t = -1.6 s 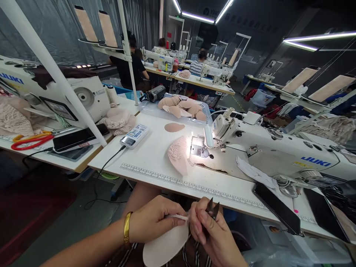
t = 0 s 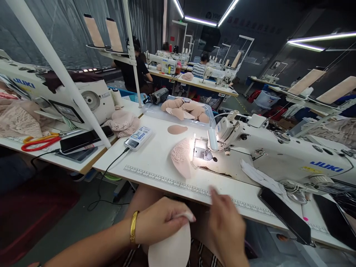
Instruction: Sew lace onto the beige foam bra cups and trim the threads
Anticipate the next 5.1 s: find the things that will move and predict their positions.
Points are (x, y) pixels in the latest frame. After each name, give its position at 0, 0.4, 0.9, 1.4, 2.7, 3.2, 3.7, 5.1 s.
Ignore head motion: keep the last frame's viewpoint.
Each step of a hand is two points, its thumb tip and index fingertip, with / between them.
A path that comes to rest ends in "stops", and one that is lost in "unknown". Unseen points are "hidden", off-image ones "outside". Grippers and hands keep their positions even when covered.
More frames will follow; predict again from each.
beige foam bra cup with loose lace: (170, 243) (169, 234) (170, 235) (170, 238) (171, 244) (169, 238) stops
black thread snips: (195, 213) (194, 212) (191, 210) hidden (205, 197) (190, 212) (198, 210) (192, 214)
left hand: (187, 219)/(189, 229) (186, 202)/(189, 214) (186, 205)/(192, 215) (185, 206)/(188, 218) (188, 212)/(188, 226) (186, 208)/(184, 223) (188, 208)/(184, 225) (189, 209)/(190, 224)
right hand: (219, 202)/(214, 186) (194, 214)/(191, 195) (191, 216)/(186, 197) (193, 215)/(185, 199) (199, 209)/(192, 194) (190, 218)/(185, 198) (195, 213)/(187, 198) (191, 219)/(187, 198)

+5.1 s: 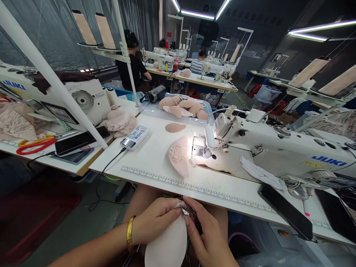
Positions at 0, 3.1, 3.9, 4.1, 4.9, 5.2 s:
beige foam bra cup with loose lace: (167, 240) hidden hidden (176, 223) (173, 216) (173, 217)
black thread snips: (189, 214) hidden hidden (196, 219) (188, 209) (188, 209)

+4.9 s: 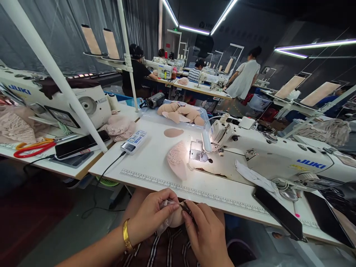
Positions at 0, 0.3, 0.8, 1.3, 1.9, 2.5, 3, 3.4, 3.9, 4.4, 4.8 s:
beige foam bra cup with loose lace: (172, 217) (173, 217) (174, 222) (173, 221) (174, 220) (174, 220) (174, 221) (177, 224) (175, 218) stops
black thread snips: (187, 210) (187, 210) (188, 211) (187, 211) (185, 209) (184, 209) (182, 207) (193, 217) (195, 212) (192, 214) (188, 210)

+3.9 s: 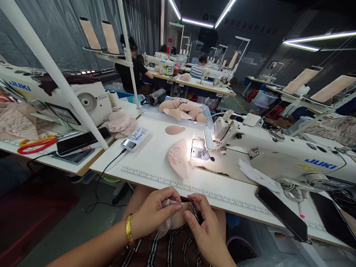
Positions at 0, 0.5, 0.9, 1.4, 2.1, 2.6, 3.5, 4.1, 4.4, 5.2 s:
beige foam bra cup with loose lace: (175, 217) (174, 216) (173, 215) (178, 220) (175, 214) (175, 216) (174, 215) (177, 221) (182, 216) (178, 215)
black thread snips: (195, 211) (192, 213) (188, 209) (201, 216) (192, 212) (192, 212) (187, 208) (193, 214) (201, 209) hidden
left hand: (180, 206)/(178, 207) (180, 204)/(178, 208) (182, 206)/(179, 210) (180, 205)/(178, 210) (181, 204)/(180, 207) (184, 198)/(179, 205) (178, 209)/(180, 210) (180, 211)/(180, 215) (177, 203)/(179, 194) (182, 198)/(178, 202)
right hand: (187, 209)/(187, 202) (190, 212)/(187, 204) (190, 212)/(186, 202) (188, 208)/(189, 220) (190, 213)/(188, 202) (190, 212)/(188, 202) (190, 212)/(187, 202) (187, 213)/(185, 204) (191, 204)/(194, 217) (194, 201)/(189, 209)

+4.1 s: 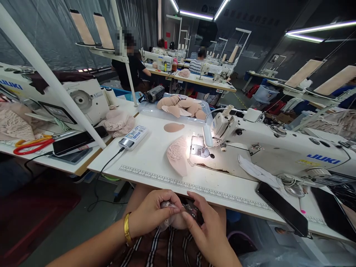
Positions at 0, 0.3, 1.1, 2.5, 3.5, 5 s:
beige foam bra cup with loose lace: (176, 219) (181, 214) (177, 213) (182, 225) (177, 220) (174, 215)
black thread snips: (192, 211) (200, 207) hidden (203, 202) (214, 210) hidden
left hand: (179, 209)/(179, 213) (176, 201)/(177, 193) (181, 196)/(177, 201) (178, 199)/(180, 186) (185, 206)/(181, 192) (185, 211)/(183, 198)
right hand: (186, 211)/(184, 202) (190, 202)/(193, 215) (193, 199)/(188, 207) (190, 196)/(189, 198) (204, 200)/(203, 206) (194, 200)/(192, 209)

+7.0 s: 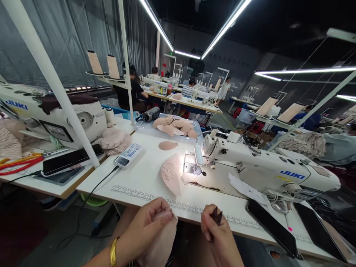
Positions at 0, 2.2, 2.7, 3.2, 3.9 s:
beige foam bra cup with loose lace: (160, 241) hidden hidden (169, 239) (167, 246)
black thread snips: (216, 217) hidden hidden (190, 225) (188, 213)

